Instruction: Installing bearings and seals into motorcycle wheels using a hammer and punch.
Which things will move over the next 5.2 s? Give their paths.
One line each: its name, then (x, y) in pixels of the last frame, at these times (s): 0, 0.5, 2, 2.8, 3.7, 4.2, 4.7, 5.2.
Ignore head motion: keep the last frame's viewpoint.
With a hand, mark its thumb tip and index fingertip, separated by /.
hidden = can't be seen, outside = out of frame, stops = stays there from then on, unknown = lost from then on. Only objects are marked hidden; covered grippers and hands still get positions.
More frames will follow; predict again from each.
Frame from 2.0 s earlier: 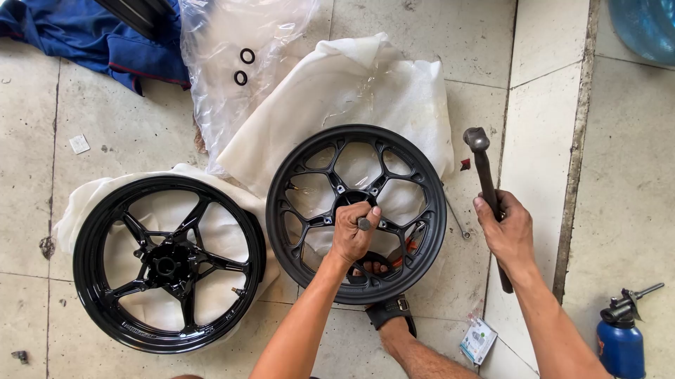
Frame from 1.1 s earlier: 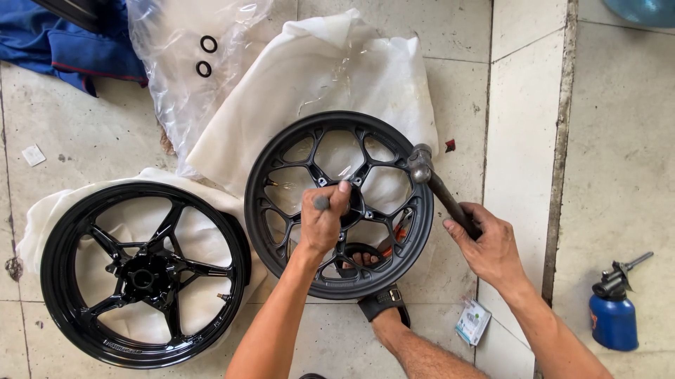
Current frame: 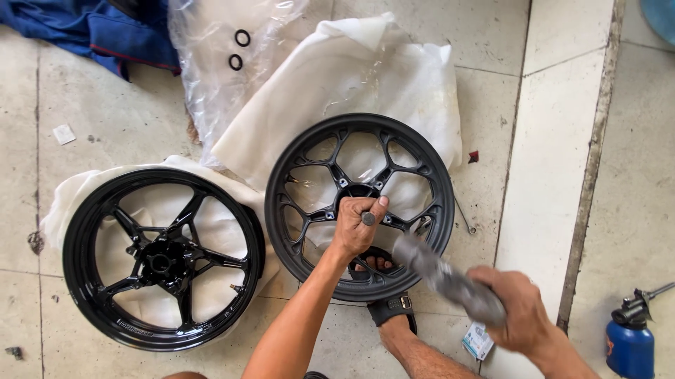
ball-peen hammer: (464, 291) (424, 289) (436, 343) hidden outside (648, 318) (590, 281) (535, 256)
long steel punch: (367, 218) (363, 209) (367, 194) (365, 194) (368, 184) (368, 189) stops
left hand: (385, 198)/(367, 226) (382, 195)/(369, 220) (396, 188)/(393, 207) (387, 180)/(362, 205) (392, 174)/(367, 199) (388, 175)/(366, 202) stops
right hand: (459, 300)/(459, 283) (442, 263)/(448, 255) (478, 264)/(475, 259) (478, 237)/(471, 225) (514, 217)/(493, 224) (510, 229)/(490, 238) (504, 229)/(486, 241) (498, 213)/(485, 223)

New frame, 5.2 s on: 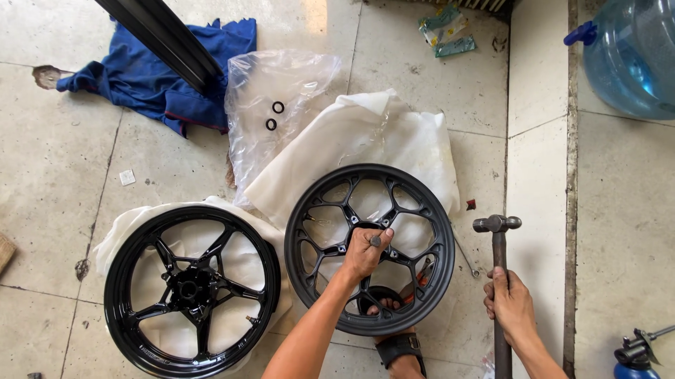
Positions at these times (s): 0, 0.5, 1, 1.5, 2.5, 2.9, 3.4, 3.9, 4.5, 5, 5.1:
ball-peen hammer: (500, 282) (489, 270) (485, 246) (485, 246) (485, 246) (485, 246) (485, 246) (477, 264) (481, 269) (484, 263) (485, 265)
long steel punch: (374, 241) (341, 269) (305, 360) (303, 375) (303, 375) (303, 375) (303, 375) outside (321, 257) (364, 269) (371, 270)
matte grey Y-spoke wheel: (369, 248) (369, 248) (367, 245) (366, 245) (363, 194) (375, 219) (366, 255) stops
left hand: (390, 231)/(371, 252) (361, 257)/(342, 284) (330, 369)/(328, 362) (285, 215)/(273, 221) (295, 195)/(277, 189) (309, 253)/(283, 233) (289, 299)/(295, 294) outside (285, 251)/(309, 273) (377, 268)/(367, 288) (384, 264)/(373, 286)
right hand: (496, 269)/(486, 279) (480, 267)/(494, 260) (460, 235)/(444, 252) (457, 224)/(436, 242) (461, 192)/(454, 178) (450, 241)/(457, 211) (450, 258)/(460, 239) (471, 264)/(491, 252) (472, 270)/(490, 260) stops

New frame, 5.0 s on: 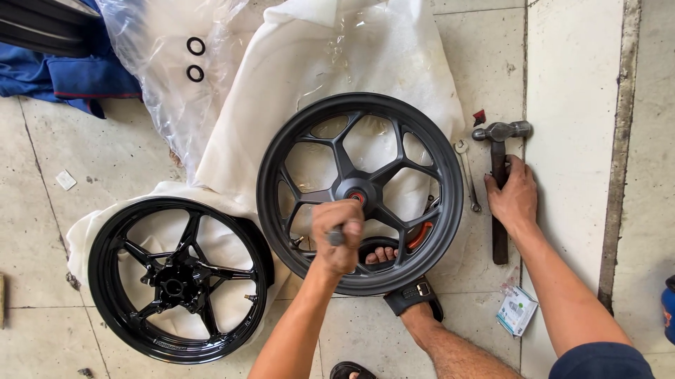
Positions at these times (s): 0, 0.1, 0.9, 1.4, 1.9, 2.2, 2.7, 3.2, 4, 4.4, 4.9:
ball-peen hammer: (499, 184) (501, 186) (500, 193) (499, 197) (359, 260) (495, 285) (507, 343) (530, 321) (429, 224) (434, 211) (470, 273)
long steel punch: (339, 232) (346, 234) (347, 216) (344, 212) (338, 203) (341, 208) (331, 210) (331, 202) (354, 204) (360, 201) (347, 201)
left hand: (358, 222)/(355, 241) (366, 216)/(360, 239) (367, 187)/(356, 222) (368, 186)/(358, 215) (375, 178)/(383, 190) (362, 179)/(354, 206) (357, 180)/(351, 206) (358, 176)/(355, 200) (379, 179)/(377, 198) (378, 184)/(378, 196) (367, 168)/(359, 194)
right hand: (488, 178)/(510, 158) (489, 179)/(510, 160) (491, 176)/(508, 159) (496, 160)/(500, 158) (418, 224)/(412, 189) (541, 232)/(523, 203) (514, 261)/(513, 217) (481, 234)/(477, 200) (444, 216)/(444, 190) (448, 210)/(455, 181) (492, 237)/(475, 220)

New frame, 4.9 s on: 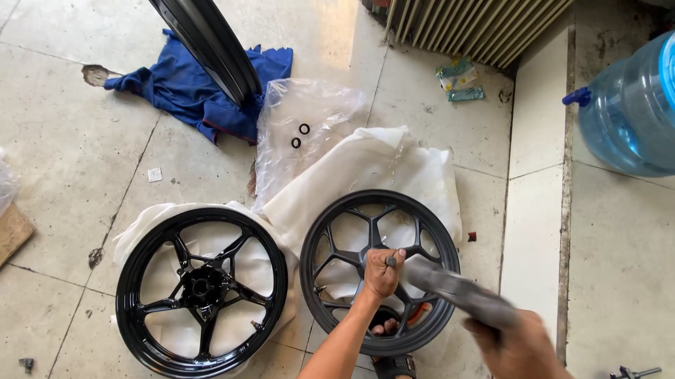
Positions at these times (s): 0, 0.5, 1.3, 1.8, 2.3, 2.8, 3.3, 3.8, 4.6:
ball-peen hammer: (480, 311) (434, 281) (493, 307) (489, 288) stops
long steel punch: (389, 261) (389, 259) (385, 246) outside outside (347, 374) stops
matte grey Y-spoke wheel: (380, 272) (380, 272) (380, 272) (385, 271) (370, 227) (328, 164) (299, 145) (285, 192) (336, 224)
small wheel bearing: hidden hidden hidden hidden (374, 264) (374, 264) (387, 255) (400, 237) (404, 189)
left hand: (402, 247)/(389, 266) (403, 250)/(396, 269) (406, 232)/(391, 267) outside (365, 368)/(367, 364) (308, 189)/(284, 143) (291, 110)/(245, 110) (260, 219)/(225, 214) (308, 293)/(281, 282)
right hand: (490, 307)/(477, 296) (446, 290)/(452, 282) (484, 301)/(489, 294) (461, 321)/(431, 321) (500, 262)/(423, 248) (381, 257)/(384, 241) (382, 259)/(394, 233) (370, 254)/(382, 239) (411, 267)/(403, 256)

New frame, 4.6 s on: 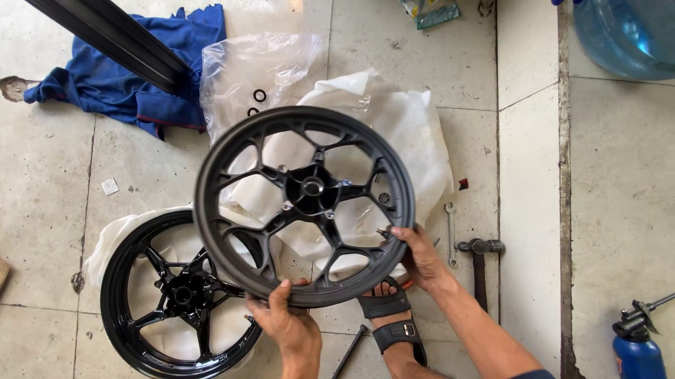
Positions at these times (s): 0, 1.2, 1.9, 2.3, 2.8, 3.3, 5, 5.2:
ball-peen hammer: (480, 279) (480, 279) (480, 279) (480, 279) (469, 291) (494, 297) (422, 310) (406, 291)
long steel punch: (349, 353) (349, 353) (349, 353) (349, 353) (348, 347) hidden (368, 229) (370, 229)
matte grey Y-spoke wheel: (306, 202) (378, 284) (376, 252) (366, 250) (374, 243) stops
left hand: (284, 283)/(256, 274) (338, 360)/(331, 350) (337, 331)/(327, 311) (335, 323)/(329, 310) (346, 359)/(342, 335) (364, 371)/(367, 368) (377, 237)/(386, 221) (378, 236)/(387, 219)
right hand: (395, 235)/(389, 221) (462, 337)/(464, 320) (456, 309)/(457, 291) (438, 302)/(440, 287) (477, 293)/(488, 281) (485, 301)/(500, 287) (463, 270)/(452, 240) (438, 259)/(439, 234)

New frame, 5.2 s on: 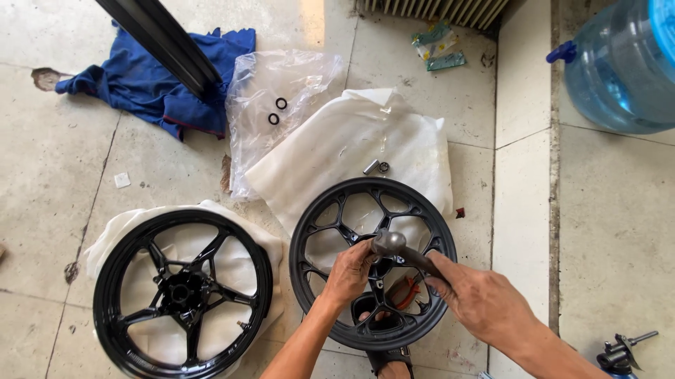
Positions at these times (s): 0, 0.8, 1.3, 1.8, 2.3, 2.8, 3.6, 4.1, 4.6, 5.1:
ball-peen hammer: (432, 270) (466, 270) (467, 273) (459, 274) (439, 290) (492, 281) (467, 280) (441, 281) (448, 291) (468, 322)
right hand: (432, 281)/(433, 258) (454, 281)/(449, 250) (466, 303)/(465, 259) (457, 302)/(455, 261) (435, 295)/(437, 268) (463, 291)/(461, 258) (449, 285)/(445, 260) (438, 282)/(436, 256) (440, 284)/(434, 260) (442, 294)/(445, 278)

